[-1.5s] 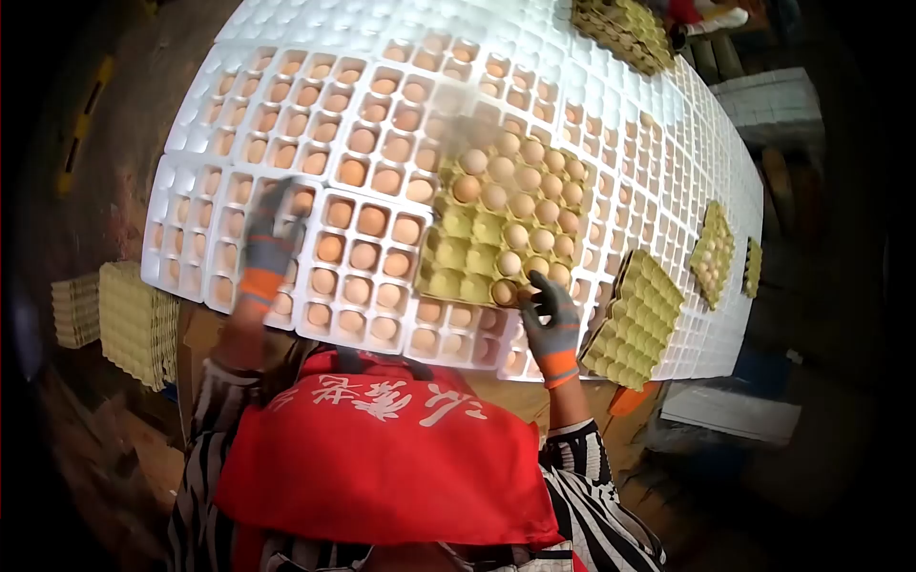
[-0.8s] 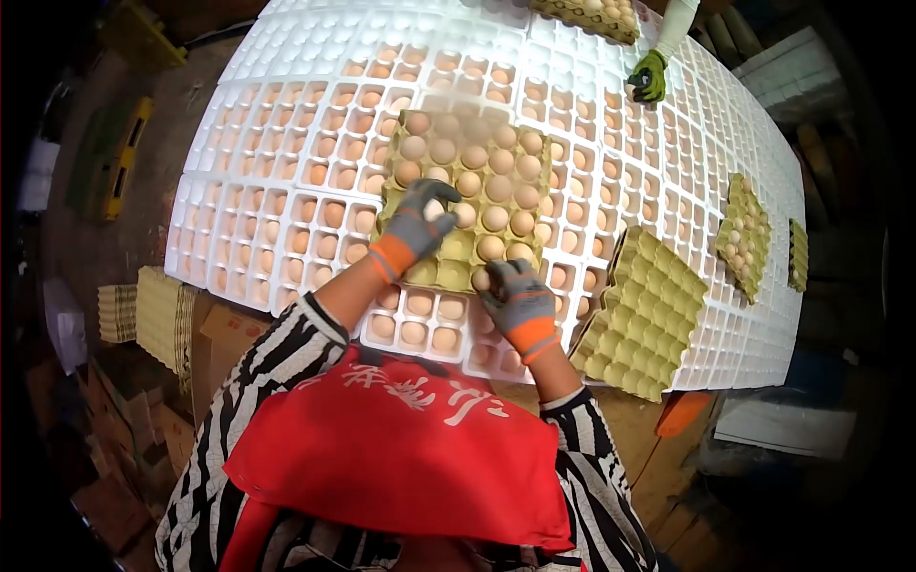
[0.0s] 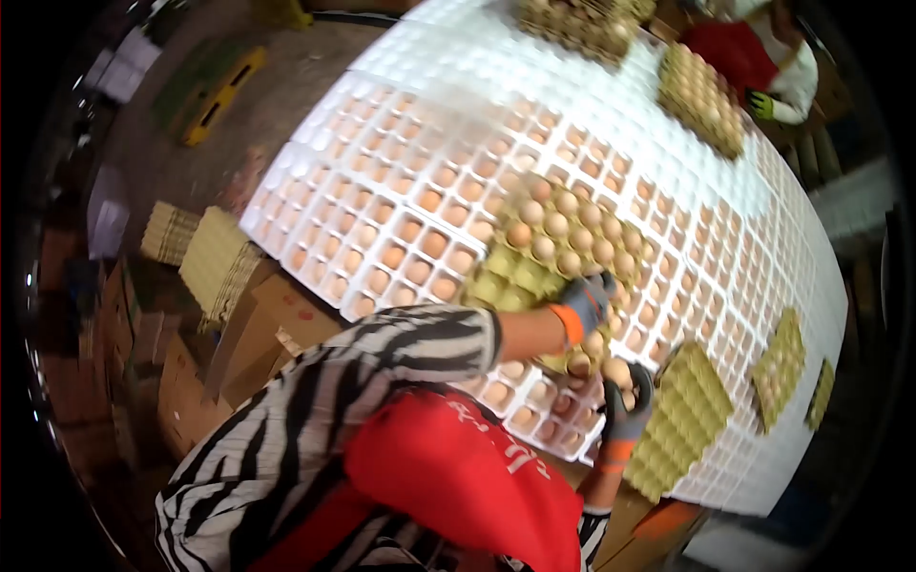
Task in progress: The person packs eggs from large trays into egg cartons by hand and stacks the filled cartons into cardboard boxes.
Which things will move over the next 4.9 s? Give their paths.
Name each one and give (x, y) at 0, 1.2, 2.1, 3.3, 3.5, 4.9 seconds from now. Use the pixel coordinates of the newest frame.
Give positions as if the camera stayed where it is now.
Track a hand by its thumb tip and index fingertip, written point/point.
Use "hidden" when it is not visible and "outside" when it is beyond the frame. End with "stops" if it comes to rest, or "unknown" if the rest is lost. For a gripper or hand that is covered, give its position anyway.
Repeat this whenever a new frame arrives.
handful of brown eggs: (604, 292) (293, 175) hidden hidden hidden hidden
handful of brown eggs: (618, 378) (288, 159) (279, 142) hidden hidden hidden
handful of brown eggs: hidden hidden hidden (574, 351) (574, 351) (596, 338)
left hand: (600, 290)/(602, 282) (282, 161)/(284, 146) (257, 199)/(250, 188) (438, 261)/(448, 234) (431, 255)/(442, 228) (597, 350)/(611, 330)
right hand: (608, 384)/(629, 371) (287, 168)/(286, 150) (284, 143)/(280, 124) (755, 410)/(762, 416) (766, 424)/(772, 432) (635, 343)/(641, 325)

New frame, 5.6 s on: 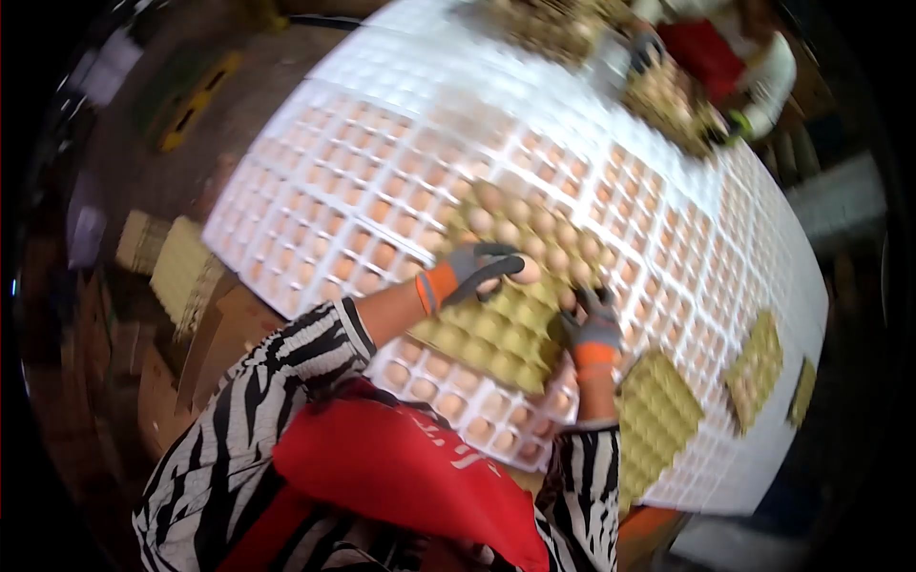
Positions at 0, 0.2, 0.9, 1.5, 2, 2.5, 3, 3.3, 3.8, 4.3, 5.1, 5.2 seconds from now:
handful of brown eggs: (512, 273) (350, 229) (296, 112) (291, 112) (300, 113) hidden hidden hidden hidden hidden hidden hidden
handful of brown eggs: (584, 300) (599, 292) (321, 116) (293, 85) hidden hidden hidden hidden hidden hidden hidden hidden
handful of brown eggs: hidden hidden hidden hidden hidden (466, 234) (492, 248) (529, 242) (530, 190) (422, 127) (374, 68) (376, 62)
handful of brown eggs: hidden hidden hidden hidden hidden (541, 234) (596, 282) (588, 272) (600, 245) (520, 154) (417, 65) (406, 65)
left hand: (515, 269)/(514, 269) (348, 212)/(363, 213) (293, 100)/(293, 86) (283, 110)/(284, 102) (286, 111)/(284, 108) (387, 186)/(398, 162) (499, 255)/(509, 244) (532, 257)/(541, 249) (543, 210)/(553, 191) (423, 135)/(420, 110) (380, 61)/(379, 49) (380, 55)/(378, 41)
right hand: (566, 313)/(581, 288) (606, 293)/(603, 277) (317, 118)/(326, 110) (289, 85)/(291, 77) (324, 61)/(328, 51) (482, 287)/(494, 262) (600, 295)/(607, 275) (579, 291)/(590, 259) (594, 256)/(598, 237) (528, 160)/(538, 153) (419, 54)/(430, 48) (399, 62)/(408, 50)

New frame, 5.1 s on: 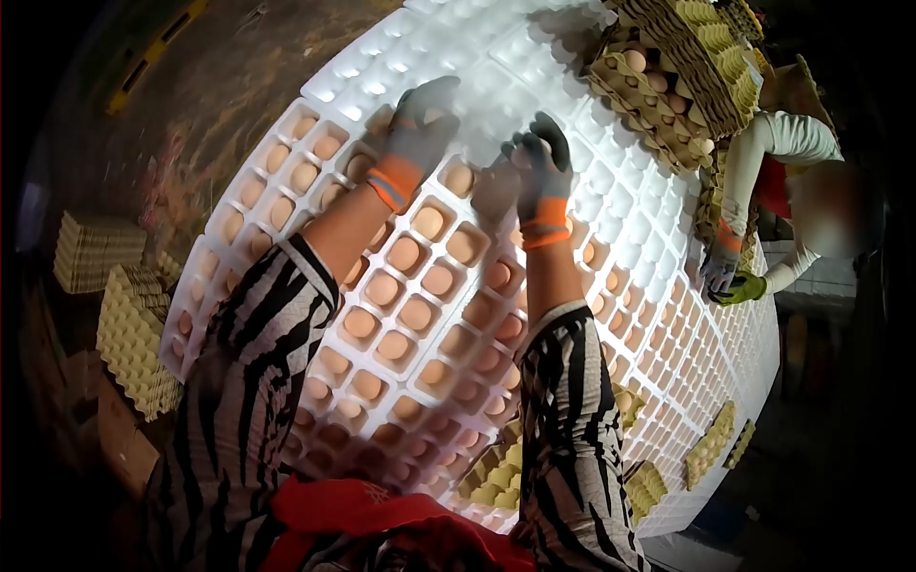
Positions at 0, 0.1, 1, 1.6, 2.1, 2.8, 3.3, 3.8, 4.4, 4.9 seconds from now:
handful of brown eggs: (524, 154) (500, 140) hidden hidden hidden hidden hidden hidden hidden hidden
handful of brown eggs: hidden hidden (574, 443) (557, 414) (390, 282) (335, 105) (297, 120) hidden hidden hidden
handful of brown eggs: hidden hidden (646, 422) (639, 448) (631, 400) (416, 98) (381, 66) hidden hidden hidden
handful of brown eggs: hidden hidden (579, 377) (579, 377) (579, 377) (579, 377) (579, 377) (579, 377) (617, 379) (342, 92)
left hand: (452, 114)/(454, 87) (455, 103)/(459, 76) (557, 437)/(582, 413) (556, 434)/(574, 419) (416, 290)/(405, 251) (359, 96)/(356, 60) (305, 109)/(305, 86) (313, 113)/(297, 113) (309, 109)/(303, 84) (301, 116)/(300, 84)
right hand: (533, 136)/(541, 117) (487, 129)/(502, 106) (644, 433)/(650, 414) (640, 451)/(651, 424) (633, 406)/(641, 384) (402, 107)/(431, 84) (369, 35)/(367, 33) (537, 171)/(544, 138) (613, 388)/(625, 366) (331, 93)/(330, 74)

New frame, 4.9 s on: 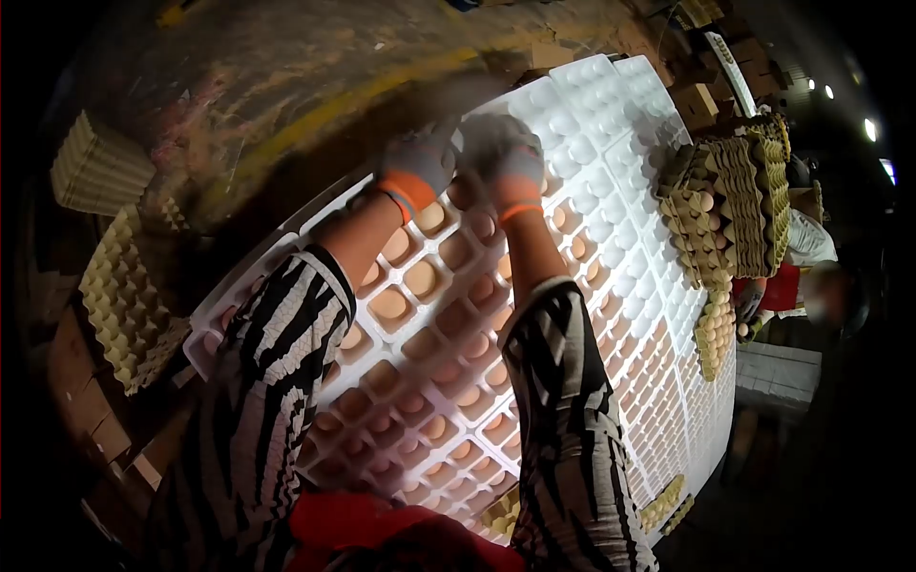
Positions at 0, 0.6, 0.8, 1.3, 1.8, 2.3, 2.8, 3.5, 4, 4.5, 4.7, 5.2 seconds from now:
yellow-green pulp egg tray: (501, 515) (501, 515) (567, 501) (579, 520) (594, 569) (587, 565) outside (206, 534) (59, 254) (144, 273) (114, 313) (133, 299)
stack of empty pulp trays: (605, 553) (605, 553) (605, 553) (605, 553) (576, 550) (575, 541) (580, 546) (217, 511) (68, 259) (154, 274) (121, 314) (141, 301)
left hand: (446, 149)/(454, 115) (524, 322)/(528, 270) (525, 500)/(526, 464) (542, 566)/(554, 547) outside/(574, 561) outside/(573, 553) outside/(518, 558) outside/(191, 571) (219, 561)/(214, 550) (222, 549)/(213, 540) stops
right hand: (488, 143)/(492, 123) (626, 487)/(646, 482) (591, 504)/(598, 495) (605, 571)/(622, 561) outside/(604, 566) (579, 562)/(582, 553) outside outside (74, 341)/(71, 310) (150, 281)/(146, 244) (93, 349)/(72, 323) (98, 369)/(82, 339)

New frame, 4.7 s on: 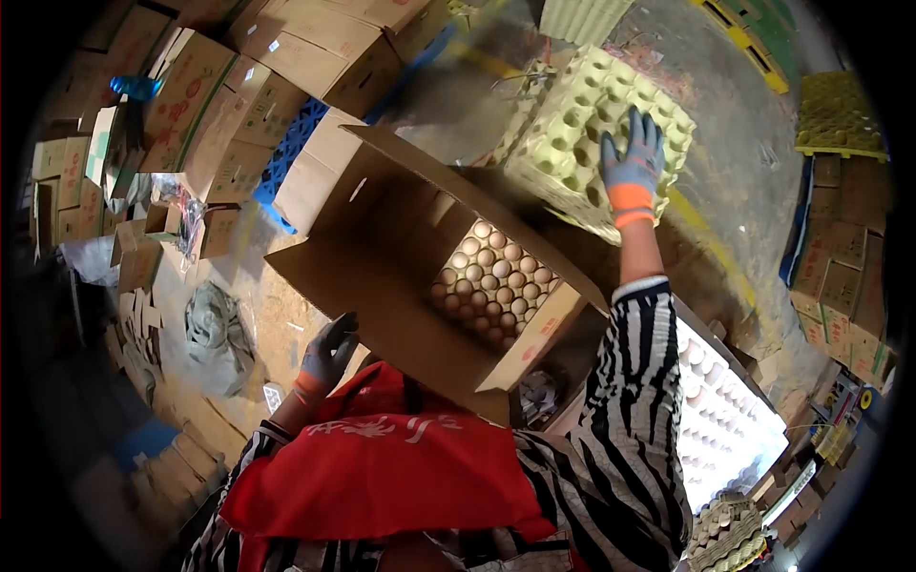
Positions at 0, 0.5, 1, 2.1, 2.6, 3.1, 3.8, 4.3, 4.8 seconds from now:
yellow-green pulp egg tray: (601, 136) (609, 160) stops
stack of empty pulp trays: (598, 144) (601, 167) stops
left hand: (354, 340)/(351, 317) (334, 321)/(332, 302) (332, 292)/(344, 275) (361, 296)/(366, 281) (495, 278)/(512, 256) (511, 244)/(527, 237) (527, 254)/(540, 243) (534, 256)/(546, 246) (534, 252)/(543, 244)
right hand: (603, 137)/(635, 107) (576, 139)/(611, 118) (413, 424)/(438, 414) (416, 331)/(428, 321) (468, 312)/(472, 314) (487, 333)/(486, 316) stops

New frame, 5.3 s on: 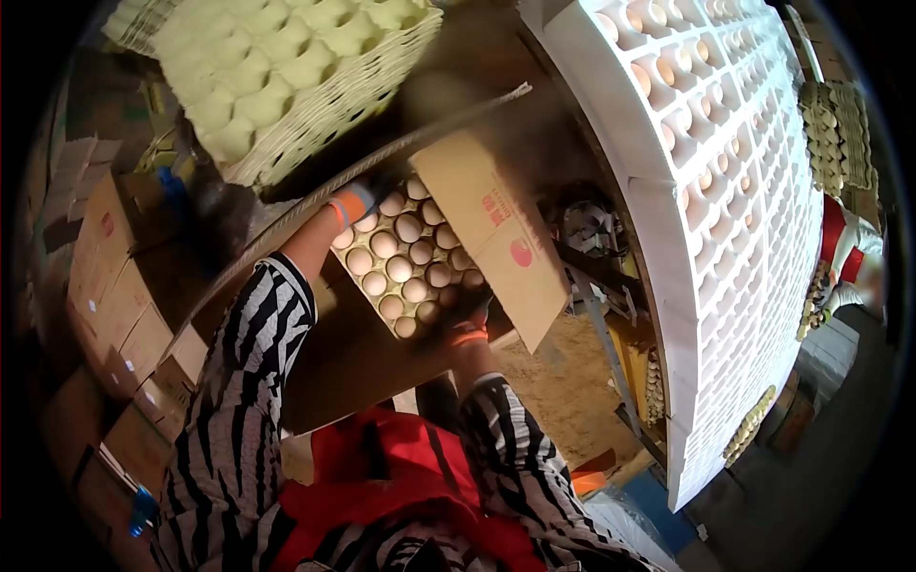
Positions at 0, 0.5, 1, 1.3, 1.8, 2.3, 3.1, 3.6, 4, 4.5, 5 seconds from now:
pulp tray full of brown eggs: (412, 255) (365, 311) (330, 442) (637, 425) (770, 310) (764, 288) stops
handful of brown eggs: hidden hidden hidden hidden hidden (803, 333) (813, 368) (812, 333) (794, 311) (808, 128) (798, 96)
handful of brown eggs: hidden hidden hidden hidden hidden (770, 375) (778, 400) (787, 385) (792, 353) (816, 197) (806, 187)
left hand: (393, 183)/(395, 169) (287, 239)/(303, 227) (164, 422)/(181, 397) (354, 504)/(429, 455) (802, 278)/(782, 267) (811, 329)/(816, 305) (821, 374)/(816, 358) (809, 353)/(812, 342) (790, 337)/(791, 326) (807, 140)/(810, 123) (804, 105)/(806, 95)
right hand: (489, 273)/(462, 260) (430, 380)/(437, 347) (460, 485)/(469, 452) (710, 454)/(714, 424) (785, 354)/(775, 339) (791, 373)/(790, 358) (791, 405)/(794, 389) (798, 395)/(802, 374) (798, 361)/(808, 346) (827, 202)/(822, 193) (817, 173)/(814, 165)

